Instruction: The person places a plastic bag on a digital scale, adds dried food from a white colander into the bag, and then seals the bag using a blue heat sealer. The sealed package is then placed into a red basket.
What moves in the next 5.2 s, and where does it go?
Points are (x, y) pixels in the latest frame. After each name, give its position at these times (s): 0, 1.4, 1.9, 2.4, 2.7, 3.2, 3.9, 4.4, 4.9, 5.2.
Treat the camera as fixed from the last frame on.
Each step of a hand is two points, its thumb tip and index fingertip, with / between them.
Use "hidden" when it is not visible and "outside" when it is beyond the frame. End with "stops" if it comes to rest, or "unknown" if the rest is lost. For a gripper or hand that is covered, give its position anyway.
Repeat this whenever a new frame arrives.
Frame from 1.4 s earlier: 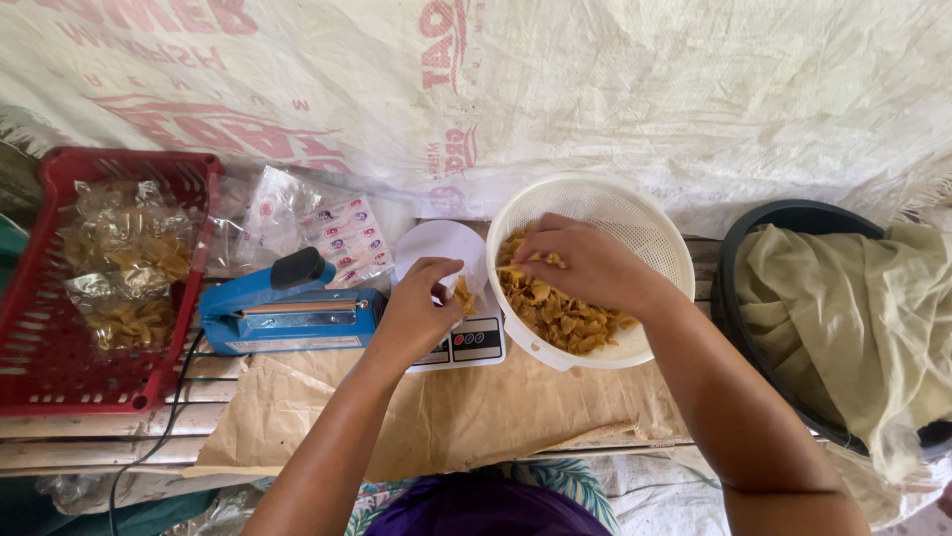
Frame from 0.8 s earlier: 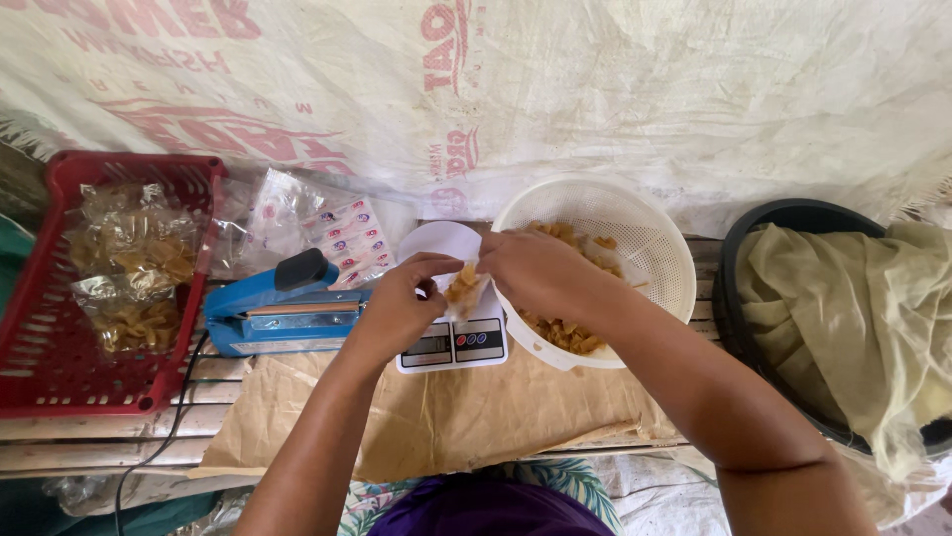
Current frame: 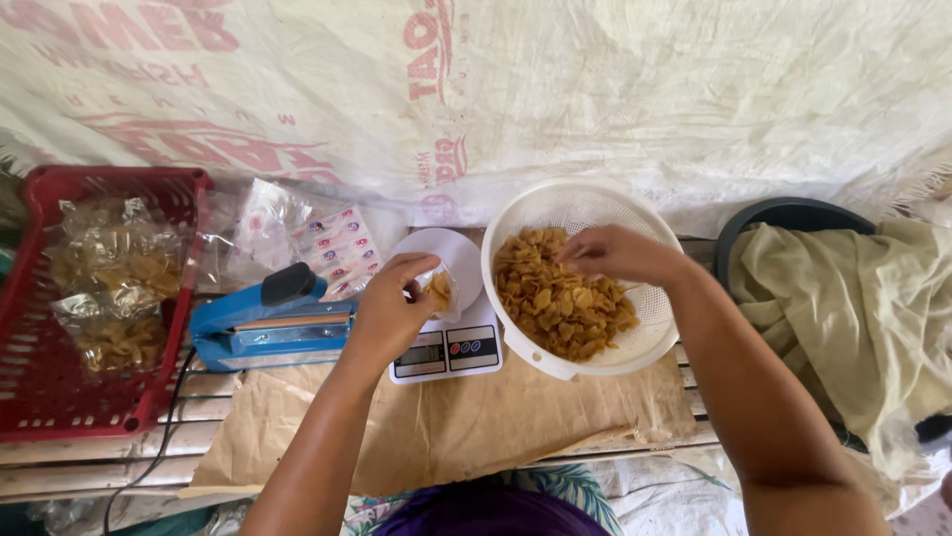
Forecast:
clear plastic bag of dried food: (439, 290) (459, 304) (452, 300) (457, 305) (462, 304) (461, 308) stops
left hand: (429, 298)/(437, 262) (450, 313)/(461, 273) (444, 305)/(454, 267) (444, 307)/(458, 272) (450, 306)/(464, 272) (450, 307)/(462, 272) (449, 308)/(465, 273) (450, 313)/(464, 278) (456, 316)/(469, 279) (458, 318)/(470, 280)
right hand: (570, 268)/(560, 261) (509, 269)/(500, 262) (534, 270)/(528, 249) (558, 275)/(545, 263) (552, 263)/(544, 257) (596, 266)/(586, 259) (589, 273)/(585, 270) (586, 289)/(585, 285) (607, 316)/(602, 307) (530, 303)/(524, 291)

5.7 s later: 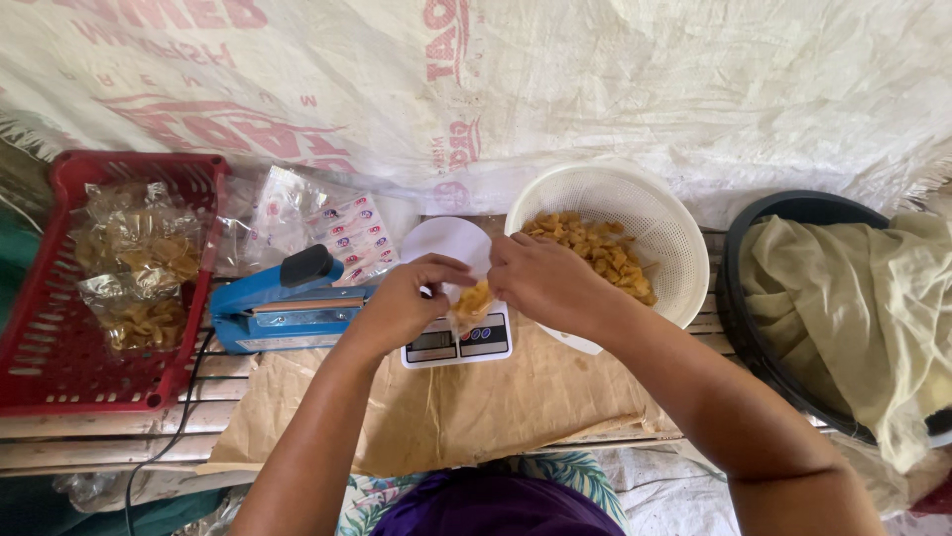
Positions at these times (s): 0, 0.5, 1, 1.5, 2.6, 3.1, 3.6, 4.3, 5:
clear plastic bag of dried food: (472, 301) (471, 272) (456, 246) (449, 264) (437, 264) (442, 268) (445, 273) (446, 276) (476, 301)
left hand: (441, 303)/(469, 282) (436, 261)/(458, 245) (433, 258)/(454, 242) (447, 310)/(466, 286) (431, 311)/(440, 275) (427, 302)/(437, 263) (427, 308)/(442, 274) (424, 314)/(443, 291) (439, 299)/(426, 289)
right hand: (500, 297)/(503, 295) (500, 277)/(507, 285) (493, 264)/(481, 256) (490, 290)/(504, 290) (462, 269)/(463, 260) (462, 269)/(463, 261) (506, 262)/(505, 257) (579, 248)/(568, 226) (492, 276)/(500, 268)

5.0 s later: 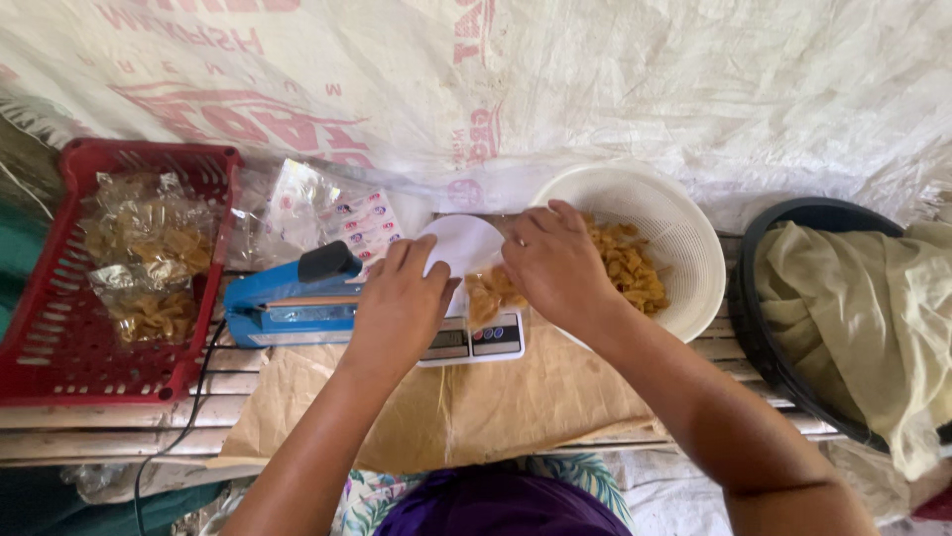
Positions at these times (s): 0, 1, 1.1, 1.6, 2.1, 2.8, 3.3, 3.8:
clear plastic bag of dried food: (492, 292) (502, 257) (494, 258) (497, 268) (474, 279) (483, 268) (479, 280) (470, 281)
left hand: (455, 288)/(443, 278) (508, 281)/(495, 253) (511, 282)/(492, 255) (471, 259)/(490, 244) (439, 260)/(464, 259) (440, 285)/(444, 282) (448, 257)/(454, 250) (427, 256)/(442, 250)
right hand: (508, 267)/(517, 260) (523, 224)/(516, 183) (533, 229)/(530, 196) (526, 245)/(520, 238) (520, 253)/(510, 246) (521, 242)/(510, 241) (505, 255)/(486, 256) (523, 247)/(502, 240)

